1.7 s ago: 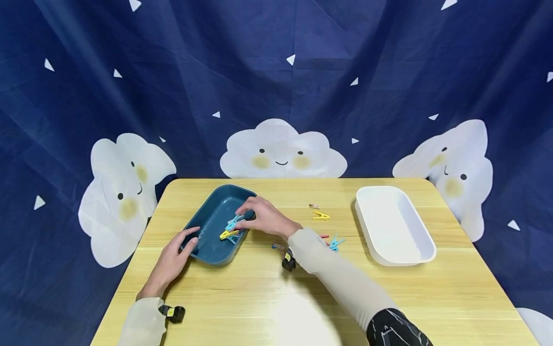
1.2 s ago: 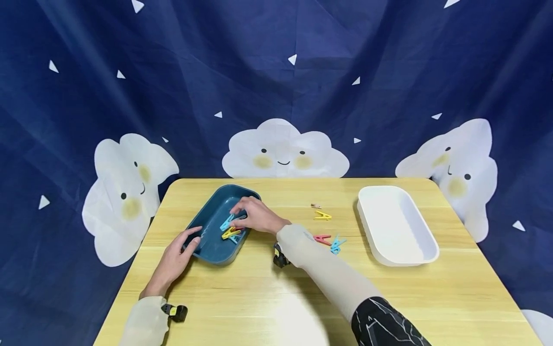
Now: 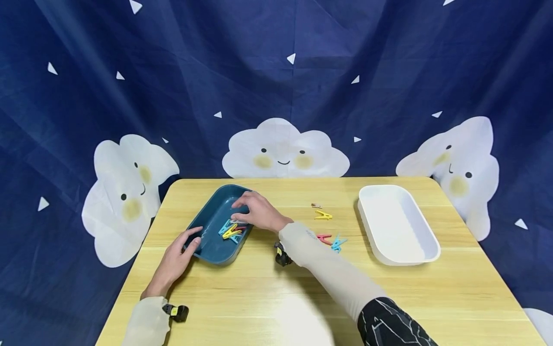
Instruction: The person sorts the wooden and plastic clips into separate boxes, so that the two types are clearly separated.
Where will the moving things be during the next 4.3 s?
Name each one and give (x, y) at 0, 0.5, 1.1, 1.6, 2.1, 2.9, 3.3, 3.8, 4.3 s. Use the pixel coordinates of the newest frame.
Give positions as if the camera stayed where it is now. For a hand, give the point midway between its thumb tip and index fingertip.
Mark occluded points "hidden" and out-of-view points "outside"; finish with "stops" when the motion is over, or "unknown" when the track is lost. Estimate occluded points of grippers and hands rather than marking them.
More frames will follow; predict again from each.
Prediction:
red plastic clothespin: (324, 238) (324, 238) (324, 238) (324, 238) (324, 238) (320, 237) (319, 238) (319, 238) (308, 230)
right hand: (230, 214) (245, 212) (265, 214) (293, 221) (310, 229) (321, 238) (320, 240) (319, 239) (309, 232)

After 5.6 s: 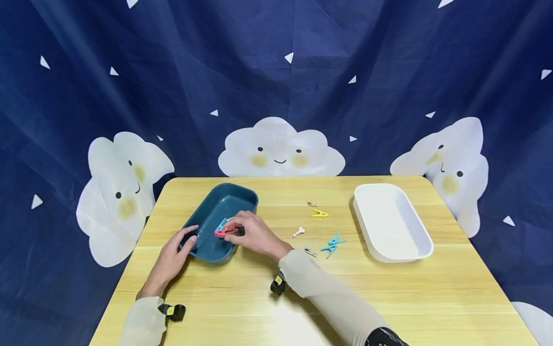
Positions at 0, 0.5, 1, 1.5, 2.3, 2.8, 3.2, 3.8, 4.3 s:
red plastic clothespin: (225, 233) (215, 239) (219, 243) (224, 248) stops
right hand: (222, 235) (209, 243) (208, 245) (225, 237) (271, 232) (298, 237) (314, 242) (325, 249) (329, 249)

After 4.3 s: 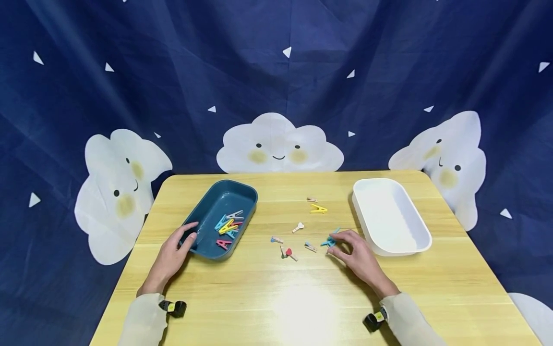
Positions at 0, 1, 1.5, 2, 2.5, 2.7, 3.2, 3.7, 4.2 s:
blue plastic clothespin: (328, 243) (329, 243) (329, 246) (323, 240) (302, 225) (291, 217) (263, 208) (240, 203) (233, 200)
right hand: (328, 245) (332, 245) (332, 248) (326, 243) (304, 229) (293, 222) (263, 211) (241, 206) (234, 204)

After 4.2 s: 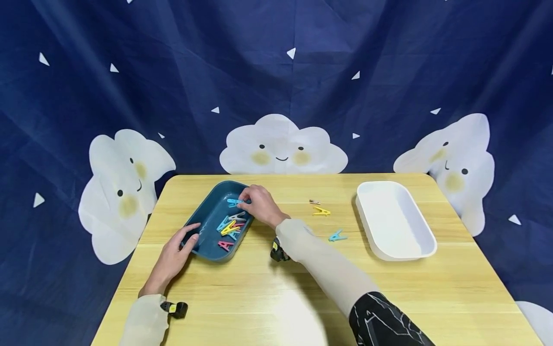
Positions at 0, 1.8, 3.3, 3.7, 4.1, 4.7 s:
right hand: (236, 205) (268, 205) (321, 225) (333, 231) (336, 234) (331, 237)

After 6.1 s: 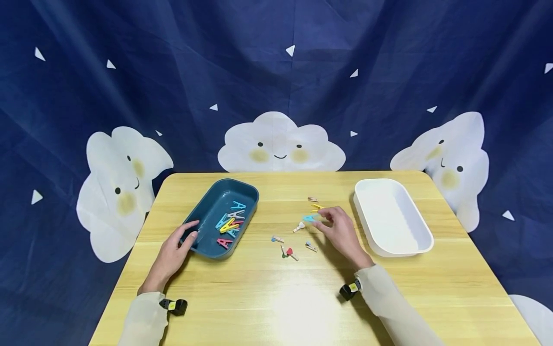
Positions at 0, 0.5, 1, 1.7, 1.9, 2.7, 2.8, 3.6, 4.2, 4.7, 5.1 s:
light blue plastic clothespin: (311, 219) (276, 207) (244, 202) (227, 202) (226, 203) (230, 206) stops
right hand: (314, 219) (278, 209) (247, 203) (228, 203) (228, 203) (225, 199) (226, 198) (264, 200) (295, 204) (312, 208) (322, 209)

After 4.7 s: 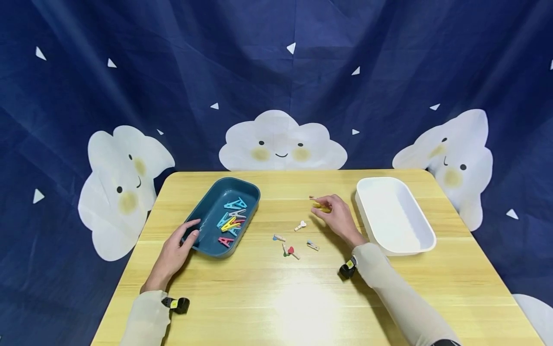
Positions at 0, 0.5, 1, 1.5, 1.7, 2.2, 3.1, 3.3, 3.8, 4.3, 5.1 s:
yellow plastic clothespin: (321, 206) (321, 206) (321, 207) (318, 207) (313, 205) (290, 201) (234, 213) (226, 217) (218, 226) (215, 234) (217, 232)
right hand: (313, 207) (323, 208) (324, 210) (321, 210) (316, 208) (292, 203) (236, 215) (228, 219) (218, 227) (212, 227) (243, 216)

